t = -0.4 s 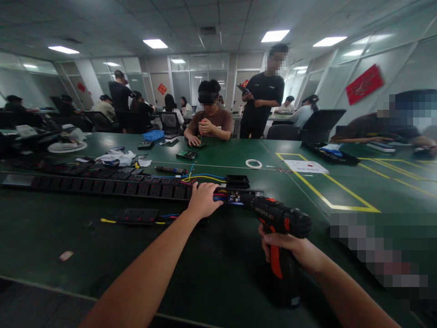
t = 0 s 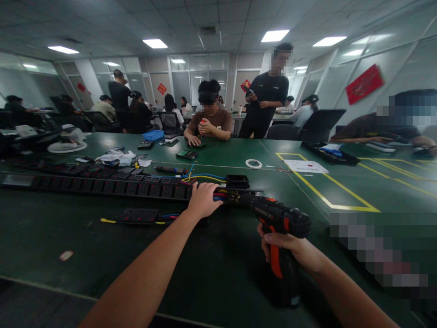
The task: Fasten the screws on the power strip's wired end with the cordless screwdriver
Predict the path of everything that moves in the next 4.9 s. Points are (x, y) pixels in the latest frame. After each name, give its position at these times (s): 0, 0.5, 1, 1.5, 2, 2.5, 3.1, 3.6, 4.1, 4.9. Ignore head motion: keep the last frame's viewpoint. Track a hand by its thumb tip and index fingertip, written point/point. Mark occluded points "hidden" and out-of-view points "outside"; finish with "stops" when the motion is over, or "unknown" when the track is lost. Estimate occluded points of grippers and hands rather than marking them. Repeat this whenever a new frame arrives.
black and orange cordless screwdriver: (281, 235) (281, 235) (282, 234) (282, 235) (283, 235) (283, 235) (283, 236) (284, 235) (291, 227) (294, 226)
right hand: (264, 236)/(262, 234) (264, 236)/(260, 235) (265, 236)/(261, 234) (267, 237)/(259, 233) (267, 237)/(261, 233) (266, 237)/(262, 233) (265, 235)/(263, 233) (267, 235)/(259, 228) (275, 229)/(266, 223) (277, 227)/(271, 224)

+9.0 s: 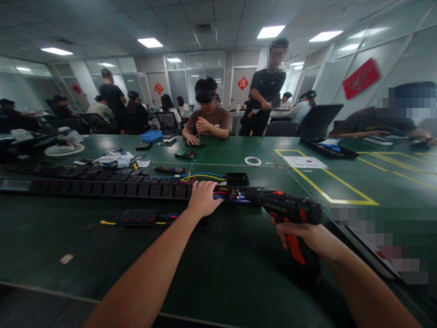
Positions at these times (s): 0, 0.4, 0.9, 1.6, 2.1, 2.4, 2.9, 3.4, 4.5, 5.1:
left hand: (222, 198)/(218, 184) (222, 198)/(218, 184) (222, 198)/(219, 184) (222, 198)/(219, 184) (223, 198)/(219, 184) (222, 198)/(219, 185) (222, 198)/(218, 184) (228, 195)/(226, 190) (149, 230)/(148, 229) (96, 222)/(97, 225)
right hand: (276, 226)/(274, 225) (275, 227)/(274, 225) (276, 227)/(271, 224) (277, 228)/(268, 219) (273, 227)/(267, 220) (273, 228)/(268, 221) (274, 228)/(267, 221) (279, 234)/(269, 225) (276, 224)/(269, 216) (274, 223)/(268, 216)

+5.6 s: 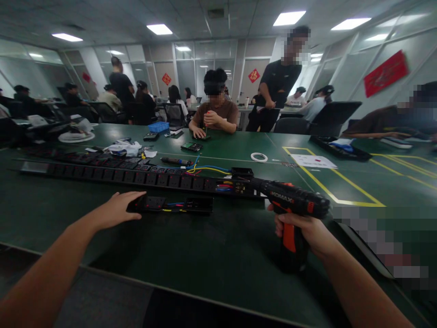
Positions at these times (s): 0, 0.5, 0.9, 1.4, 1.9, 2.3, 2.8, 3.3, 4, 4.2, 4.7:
black and orange cordless screwdriver: (293, 215) (292, 215) (292, 215) (292, 215) (293, 216) (294, 216) (299, 219) (300, 225) (291, 227) (291, 229) (285, 230)
short black socket module with colored wires: (164, 205) (170, 219) (170, 220) (170, 219) (169, 218) (160, 213) (156, 210) (152, 207) stops
left hand: (140, 215)/(146, 195) (145, 238)/(150, 214) (150, 220)/(153, 209) (130, 209)/(129, 202) (133, 233)/(146, 212) (122, 215)/(142, 202) unknown
right hand: (278, 216)/(271, 210) (277, 216)/(270, 210) (277, 217)/(270, 211) (278, 218)/(271, 211) (278, 217)/(271, 210) (279, 218)/(272, 210) (280, 222)/(272, 211) (282, 227)/(274, 220) (276, 230)/(270, 223) (275, 231)/(270, 224) (265, 228)/(267, 228)

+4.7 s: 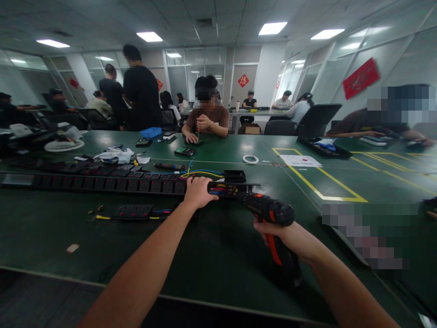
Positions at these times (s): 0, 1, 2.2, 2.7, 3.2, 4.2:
black and orange cordless screwdriver: (273, 228) (276, 228) (277, 228) (276, 228) (276, 228) (266, 233)
right hand: (254, 227)/(257, 227) (259, 224)/(257, 228) (258, 223)/(259, 229) (257, 224)/(259, 228) (257, 224)/(259, 229) (246, 230)/(250, 228)

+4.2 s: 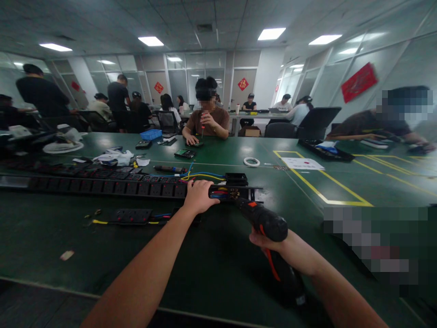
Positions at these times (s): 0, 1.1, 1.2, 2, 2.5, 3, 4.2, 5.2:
black and orange cordless screwdriver: (271, 241) (281, 239) (281, 239) (280, 238) (279, 238) (279, 238) (282, 234) (283, 234)
right hand: (250, 236)/(254, 235) (271, 238)/(253, 232) (270, 239)/(253, 232) (264, 232)/(252, 232) (263, 238)/(261, 235) (263, 238)/(261, 236) (265, 233)/(259, 232) (266, 236)/(265, 235)

